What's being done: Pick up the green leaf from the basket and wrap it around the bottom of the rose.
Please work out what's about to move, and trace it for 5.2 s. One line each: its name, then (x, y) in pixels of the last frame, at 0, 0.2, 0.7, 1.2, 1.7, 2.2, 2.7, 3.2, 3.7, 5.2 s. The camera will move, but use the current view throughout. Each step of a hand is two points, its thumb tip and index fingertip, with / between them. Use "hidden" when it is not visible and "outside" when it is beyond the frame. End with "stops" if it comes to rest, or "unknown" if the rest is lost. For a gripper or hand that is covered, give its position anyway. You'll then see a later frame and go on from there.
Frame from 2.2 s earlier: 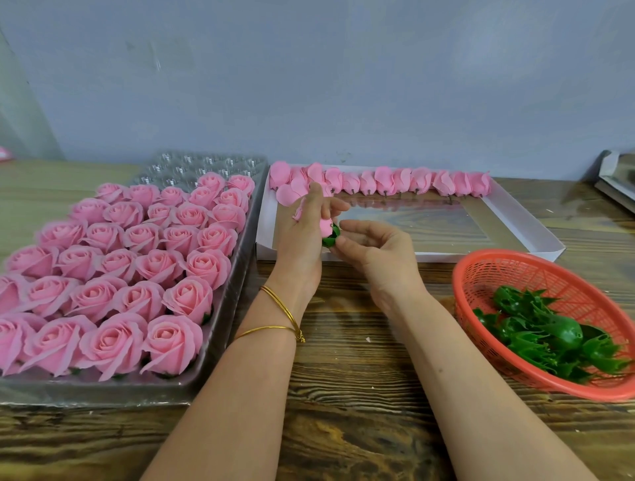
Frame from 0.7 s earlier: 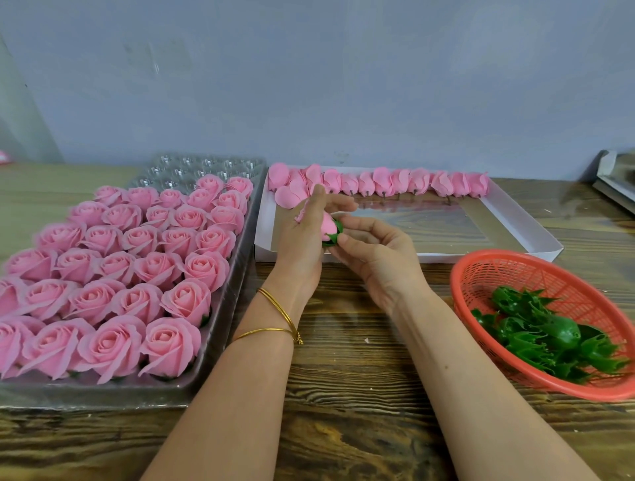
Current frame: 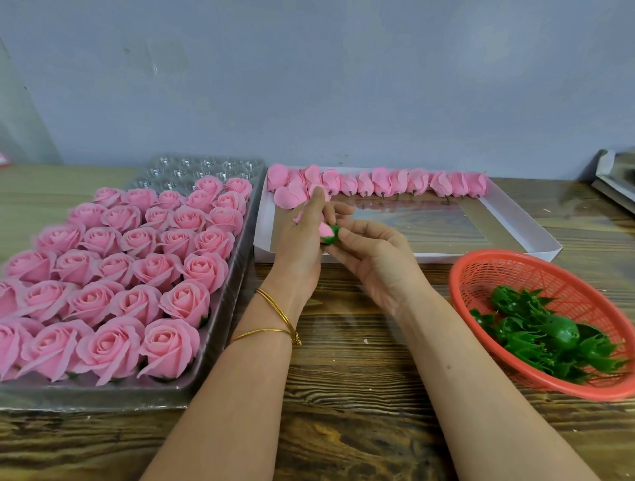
pink artificial rose: (320, 227) (322, 227) (325, 228) (327, 228) (326, 228) (330, 230) (329, 224) (331, 216) (328, 219) (335, 223)
green plastic leaf calyx: (331, 235) (333, 236) (330, 240) (330, 241) (328, 245) (327, 252) (330, 251) hidden hidden hidden
left hand: (321, 188)/(330, 225) (322, 188)/(340, 223) (328, 187)/(360, 196) (334, 188)/(364, 204) (333, 186)/(361, 203) (345, 192)/(371, 215) (362, 203)/(359, 198) (372, 229)/(370, 225) (373, 225)/(369, 229) (356, 208)/(365, 213)
right hand: (337, 237)/(331, 228) (336, 232)/(325, 232) (335, 240)/(330, 223) (328, 244)/(325, 226) (334, 239)/(324, 229) (328, 245)/(321, 228) (332, 242)/(324, 226) (330, 247)/(330, 218) (327, 248)/(342, 217) (349, 199)/(334, 200)

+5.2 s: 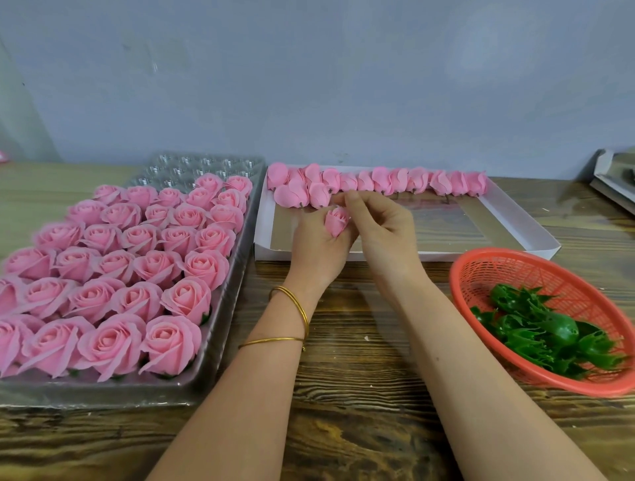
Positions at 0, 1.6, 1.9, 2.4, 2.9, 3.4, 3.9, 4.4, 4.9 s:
pink artificial rose: (336, 221) (334, 230) (342, 231) (343, 231) (346, 235) (349, 238) (348, 228) (342, 227) (348, 234)
left hand: (357, 205)/(366, 210) (356, 225)/(359, 235) (362, 240)/(370, 230) (370, 244)/(373, 224) (373, 256)/(373, 237) (372, 261)/(371, 259) (365, 255)/(364, 251) (367, 243)/(367, 238) (375, 259)/(375, 250)
right hand: (350, 196)/(335, 198) (327, 200)/(308, 214) (342, 202)/(315, 209) (345, 208)/(328, 214) (332, 214)/(331, 223) (334, 216)/(328, 226) (321, 234)/(324, 224) (320, 244)/(319, 219) (346, 202)/(334, 210)

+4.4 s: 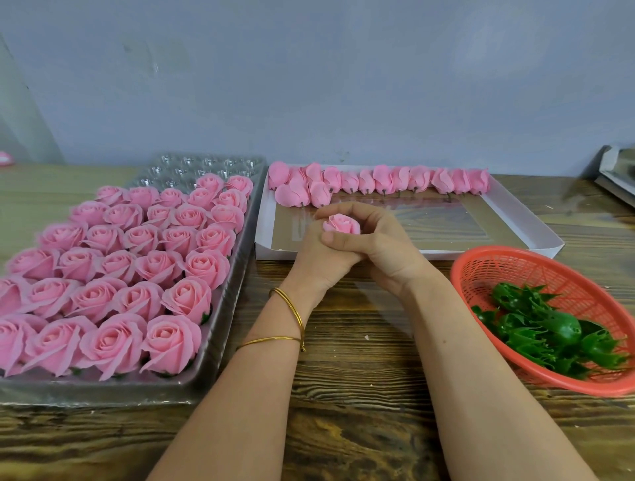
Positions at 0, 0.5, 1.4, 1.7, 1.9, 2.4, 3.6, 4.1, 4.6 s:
pink artificial rose: (341, 226) (348, 233) (354, 243) (357, 247) (359, 248) (355, 241) (342, 226) (336, 224) (336, 231)
left hand: (367, 242)/(367, 238) (374, 258)/(374, 249) (376, 271)/(377, 259) (378, 275)/(379, 254) (382, 275)/(382, 256) (375, 270)/(369, 264) (344, 220)/(352, 232) (341, 222)/(351, 233) (349, 225)/(357, 233)
right hand: (319, 244)/(319, 218) (345, 201)/(334, 210) (332, 217)/(320, 232) (334, 230)/(323, 222) (334, 223)/(328, 221) (339, 215)/(334, 221) (312, 217)/(309, 215) (303, 231)/(309, 211) (327, 196)/(321, 218)

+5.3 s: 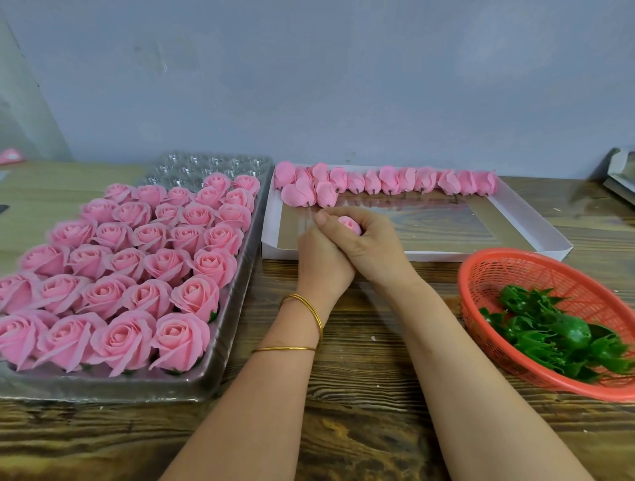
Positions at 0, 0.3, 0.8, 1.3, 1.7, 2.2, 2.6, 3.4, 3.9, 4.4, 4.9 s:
left hand: (350, 220)/(357, 236) (348, 226)/(358, 240) (378, 253)/(379, 234) (381, 249)/(378, 234) (375, 244)/(378, 235) (359, 223)/(364, 236) (355, 225)/(361, 238) (356, 224)/(363, 234) (352, 221)/(362, 230) (369, 232)/(364, 221) (359, 226)/(364, 238)
right hand: (315, 218)/(315, 216) (314, 228)/(314, 228) (341, 199)/(327, 217) (347, 205)/(333, 219) (348, 191)/(336, 213) (323, 210)/(323, 217) (324, 220)/(321, 209) (329, 209)/(321, 220) (323, 225)/(322, 210) (345, 202)/(339, 205) (332, 209)/(323, 216)

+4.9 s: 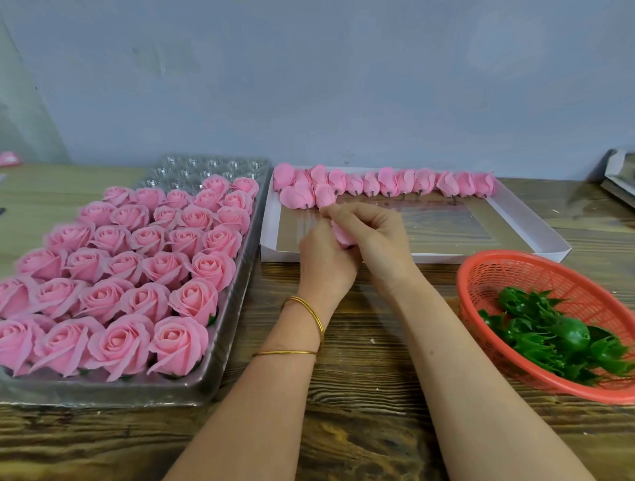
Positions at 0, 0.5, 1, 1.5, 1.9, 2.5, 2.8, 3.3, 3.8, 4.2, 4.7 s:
left hand: (358, 228)/(363, 240) (350, 219)/(360, 240) (353, 220)/(360, 236) (365, 248)/(367, 238) (372, 250)/(377, 241) (378, 244)/(384, 231) (377, 246)/(384, 231) (375, 250)/(380, 235) (375, 248)/(381, 233) (378, 254)/(374, 244) (381, 248)/(381, 235)
right hand: (330, 211)/(322, 218) (323, 222)/(320, 215) (320, 229)/(319, 213) (353, 212)/(336, 202) (343, 225)/(330, 216) (342, 237)/(325, 218) (340, 237)/(325, 217) (353, 219)/(326, 213) (344, 227)/(325, 211) (342, 216)/(340, 218) (331, 232)/(326, 228)

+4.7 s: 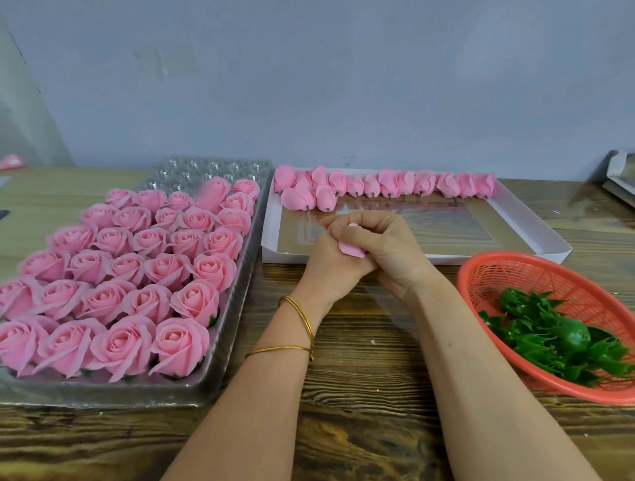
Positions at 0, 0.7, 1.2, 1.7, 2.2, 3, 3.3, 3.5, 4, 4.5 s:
pink artificial rose: (352, 241) (353, 233) (325, 221) (315, 217) (318, 220) (327, 225) (326, 224) (327, 220) (331, 210) (329, 217)
left hand: (381, 249)/(381, 236) (375, 246)/(377, 241) (353, 233)/(366, 215) (349, 218)/(339, 214) (353, 216)/(343, 212) (367, 223)/(352, 217) (368, 218)/(345, 186) (363, 223)/(340, 194) (357, 216)/(318, 186) (351, 220)/(325, 184)
right hand: (331, 234)/(327, 230) (323, 241)/(327, 227) (357, 220)/(332, 212) (328, 250)/(327, 221) (324, 252)/(319, 225) (329, 256)/(322, 220) (329, 258)/(326, 227) (334, 251)/(329, 223) (345, 232)/(340, 214) (343, 233)/(339, 214)

